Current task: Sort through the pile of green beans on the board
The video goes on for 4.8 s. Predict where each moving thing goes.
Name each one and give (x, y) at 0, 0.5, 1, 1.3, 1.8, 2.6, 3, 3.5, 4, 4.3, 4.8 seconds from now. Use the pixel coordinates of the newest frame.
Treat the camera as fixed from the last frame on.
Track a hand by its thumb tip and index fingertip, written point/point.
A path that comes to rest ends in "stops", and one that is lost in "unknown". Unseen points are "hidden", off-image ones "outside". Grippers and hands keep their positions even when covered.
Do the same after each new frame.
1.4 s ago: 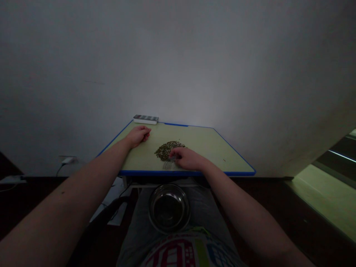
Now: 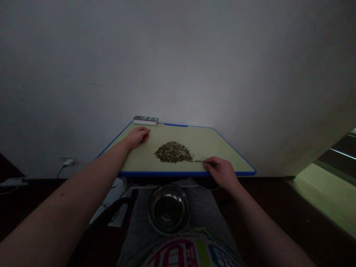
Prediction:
small clear plastic scraper: (203, 162) (187, 167) (200, 165) (202, 168) (204, 165) (207, 150) (207, 153) (204, 151) (199, 152) (201, 155) (201, 157)
right hand: (207, 164)/(204, 163) (192, 176)/(185, 171) (206, 173)/(200, 168) (207, 174)/(200, 169) (208, 170)/(203, 167) (210, 153)/(208, 152) (211, 156)/(208, 154) (210, 154)/(206, 151) (204, 154)/(200, 153) (208, 156)/(203, 155) (208, 159)/(203, 158)

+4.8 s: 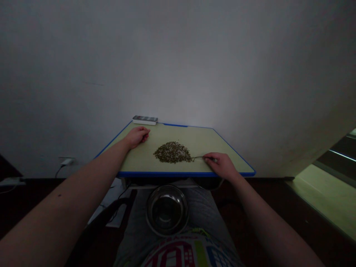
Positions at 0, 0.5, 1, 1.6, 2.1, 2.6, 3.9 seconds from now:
small clear plastic scraper: (201, 157) (203, 154) (202, 158) (204, 161) (206, 153) (202, 163) (200, 165)
right hand: (207, 160)/(202, 158) (207, 157)/(204, 155) (206, 160)/(202, 159) (209, 164)/(204, 162) (210, 156)/(207, 155) (208, 166)/(203, 164) (207, 168)/(201, 166)

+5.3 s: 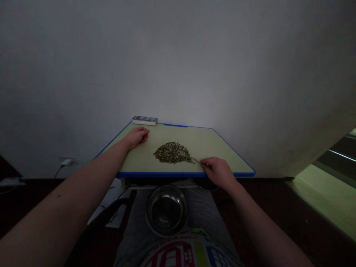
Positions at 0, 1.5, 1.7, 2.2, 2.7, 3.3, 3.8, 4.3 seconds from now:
small clear plastic scraper: (199, 162) (200, 159) (200, 162) (200, 159) (199, 167) (206, 149) (200, 159) (199, 162)
right hand: (205, 165)/(200, 162) (205, 162)/(200, 160) (207, 165)/(202, 163) (206, 162)/(202, 161) (207, 170)/(200, 167) (209, 153)/(207, 152) (204, 162)/(200, 161) (204, 165)/(200, 163)

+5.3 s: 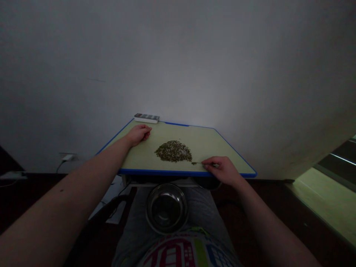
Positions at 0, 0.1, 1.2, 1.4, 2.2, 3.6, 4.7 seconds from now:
small clear plastic scraper: (201, 163) (202, 163) (200, 161) (200, 162) (199, 163) (196, 160) (187, 164)
right hand: (207, 166)/(202, 164) (207, 166)/(202, 164) (207, 164)/(202, 162) (206, 165)/(202, 163) (204, 165)/(199, 163) (202, 163)/(198, 163) (193, 164)/(190, 159)

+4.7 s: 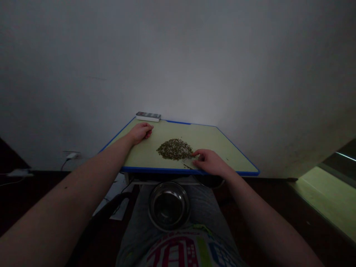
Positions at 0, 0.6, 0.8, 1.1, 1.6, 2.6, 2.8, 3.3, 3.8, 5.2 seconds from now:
small clear plastic scraper: (189, 162) (184, 165) (181, 167) (201, 157) (206, 157) (204, 156) (204, 159) (199, 161) (203, 156) (209, 152)
right hand: (195, 162)/(192, 157) (189, 167)/(186, 161) (187, 171)/(183, 164) (203, 160)/(203, 156) (211, 161)/(208, 159) (210, 161)/(206, 159) (210, 163)/(206, 160) (205, 165)/(200, 161) (208, 160)/(205, 159) (214, 156)/(211, 155)

